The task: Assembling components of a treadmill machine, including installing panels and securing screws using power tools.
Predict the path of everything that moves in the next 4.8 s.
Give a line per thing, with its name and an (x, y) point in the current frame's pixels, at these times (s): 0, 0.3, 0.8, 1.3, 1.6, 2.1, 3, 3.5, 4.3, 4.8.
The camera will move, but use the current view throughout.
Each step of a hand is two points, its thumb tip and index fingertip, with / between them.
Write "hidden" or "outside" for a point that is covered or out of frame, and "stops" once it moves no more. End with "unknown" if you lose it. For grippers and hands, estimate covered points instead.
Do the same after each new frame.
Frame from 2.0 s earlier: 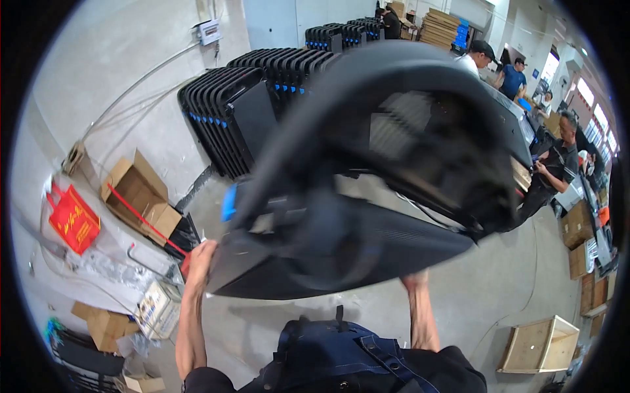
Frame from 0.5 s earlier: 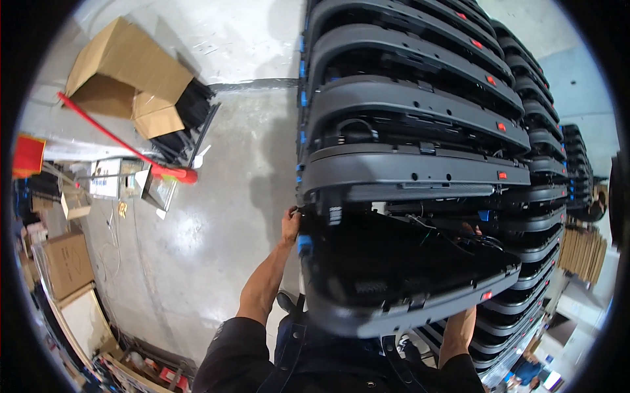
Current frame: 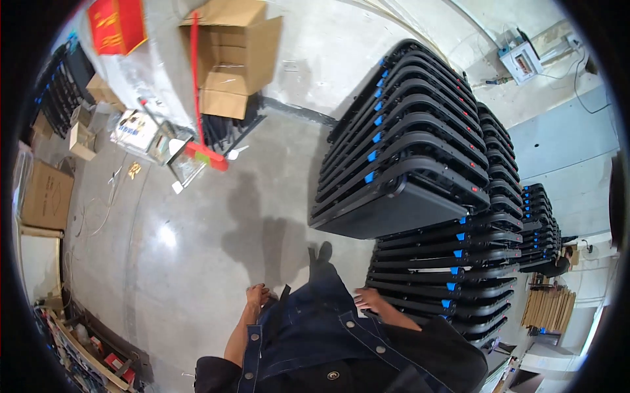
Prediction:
left hand: (259, 284)/(261, 284) (210, 314)/(214, 313) (138, 350)/(142, 348) unknown
right hand: (360, 291)/(355, 290) (316, 298)/(305, 280) (162, 228)/(165, 230) (69, 302)/(71, 300) (78, 340)/(80, 337) (81, 368)/(78, 367) (70, 360)/(70, 355) unknown

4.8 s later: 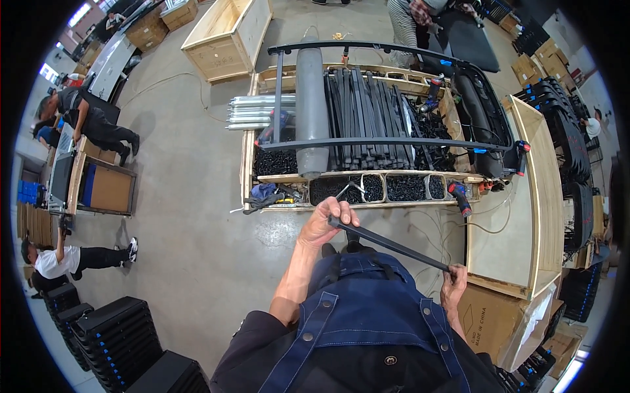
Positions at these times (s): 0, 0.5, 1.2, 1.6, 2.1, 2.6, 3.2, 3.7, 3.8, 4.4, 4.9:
black metal crossbar: (392, 246) (402, 240) (393, 228) (386, 228) (389, 234) (393, 240) (406, 217) (411, 214) (411, 213) (452, 169) (454, 164)
left hand: (329, 224)/(335, 215) (350, 225)/(359, 213) (321, 205)/(325, 190) (302, 201)/(306, 191) (282, 214)/(287, 212) (306, 238)/(311, 241) (360, 200)/(356, 195) (362, 192)/(362, 194) (362, 192)/(363, 194) (343, 171)/(339, 170) (323, 163)/(323, 161)
right hand: (447, 273)/(450, 269) (446, 264)/(449, 261) (460, 253)/(464, 244) (450, 254)/(457, 247) (460, 249)/(465, 235) (460, 238)/(465, 225) (456, 236)/(451, 232) (446, 233)/(446, 240) (446, 233)/(445, 239) (450, 183)/(449, 185) (433, 173)/(434, 169)

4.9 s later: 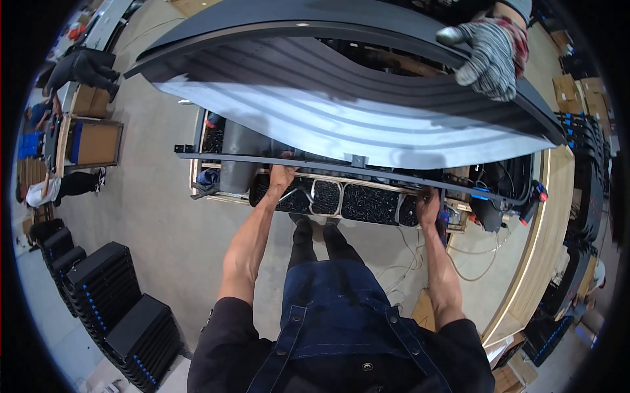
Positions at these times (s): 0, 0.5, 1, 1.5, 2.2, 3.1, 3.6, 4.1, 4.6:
black metal crossbar: (287, 163) (329, 189) (350, 243) (354, 228) (395, 79) (371, 127) hidden hidden hidden
treadmill deck board with belt: (349, 84) (349, 84) (349, 84) (349, 84) (364, 52) (371, 73) (373, 78) (367, 85) (369, 90)
left hand: (284, 151)/(286, 148) (333, 234)/(334, 227) (286, 194)/(301, 181) (299, 141)/(309, 146) outside (315, 81)/(315, 87) (306, 110)/(308, 114) (244, 129)/(246, 133) (258, 147)/(261, 158)
right hand: (420, 192)/(424, 187) (323, 194)/(323, 197) (385, 286)/(389, 278) (388, 293)/(387, 280) (381, 125)/(389, 109) (369, 117)/(371, 109) (438, 152)/(438, 137) (521, 183)/(511, 191) (509, 198)/(502, 202)

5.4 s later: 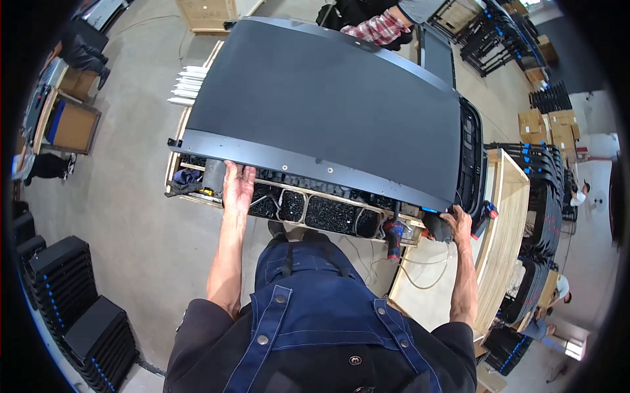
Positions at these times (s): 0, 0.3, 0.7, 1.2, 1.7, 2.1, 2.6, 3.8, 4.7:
treadmill deck board with belt: (330, 110) (343, 120) (324, 112) stops
black pneumatic screwdriver with hose: hidden hidden (451, 236) (436, 247) (465, 258) (492, 313) (448, 276) (420, 199) (372, 138)
black screw: hidden hidden hidden hidden hidden hidden hidden (364, 193) (321, 171)
left hand: (227, 161)/(237, 155) (215, 157)/(222, 153) (219, 179)/(231, 182) (272, 242)/(264, 245) (253, 215)/(250, 217) (258, 183)/(250, 182) (252, 191)/(253, 186) (354, 188)/(364, 185) (296, 169)/(296, 168)
right hand: (444, 214)/(455, 215) (442, 213)/(452, 213) (454, 236)/(456, 234) (432, 243)/(432, 242) (470, 255)/(469, 255) (504, 321)/(497, 302) (466, 266)/(467, 255) (435, 190)/(447, 177) (336, 146)/(343, 125)

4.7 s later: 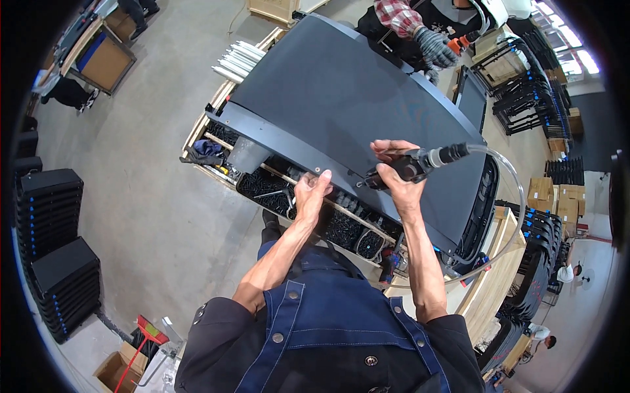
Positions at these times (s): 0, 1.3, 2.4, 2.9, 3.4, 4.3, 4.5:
black pneumatic screwdriver with hose: (408, 167) (411, 195) (399, 181) (404, 191) stops
silver L-shaped socket wrench: (274, 194) (274, 194) (274, 194) (274, 194) (292, 199) (288, 261) (318, 269)
small dark nut: hidden hidden hidden hidden hidden (304, 222) (328, 231)
left hand: (327, 174)/(324, 173) (329, 172)/(326, 172) (330, 170)/(328, 170) (301, 191)/(297, 185) (284, 193)/(286, 186) (299, 222)/(303, 227) (324, 235)/(325, 231)
right hand: (379, 164)/(392, 147) (374, 190)/(386, 173) (371, 172)/(386, 157) (380, 186)/(404, 170) (310, 218)/(312, 212) (313, 223)/(312, 218) (334, 237)/(335, 231)

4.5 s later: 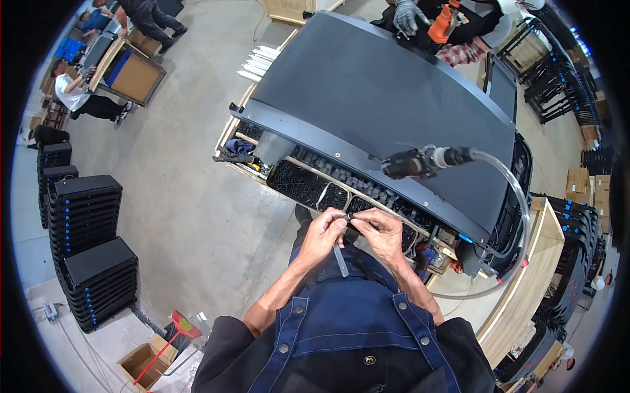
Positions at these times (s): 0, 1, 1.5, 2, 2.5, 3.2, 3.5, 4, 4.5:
black pneumatic screwdriver with hose: (418, 163) (423, 160) (418, 159) (412, 155) (417, 160) (416, 156) (405, 156) (450, 157) (462, 326)
silver L-shaped socket wrench: (340, 257) (359, 222) (368, 207) (363, 202) (361, 200) (365, 197) (344, 186) (294, 179) hidden
left hand: (345, 221)/(347, 218) (372, 186)/(373, 190) (391, 181)/(389, 180) (384, 181)/(380, 182) (386, 176)/(388, 172) (384, 179)/(386, 177) (358, 185)/(356, 179) (349, 182)/(350, 178) (361, 167)/(360, 166)
right hand: (355, 223)/(356, 217) (397, 165)/(414, 127) (392, 169)/(412, 136) (402, 165)/(410, 134) (404, 168)/(417, 142) (406, 168)/(416, 125) (380, 152)/(398, 130) (451, 140)/(474, 128) (471, 316)/(471, 322)

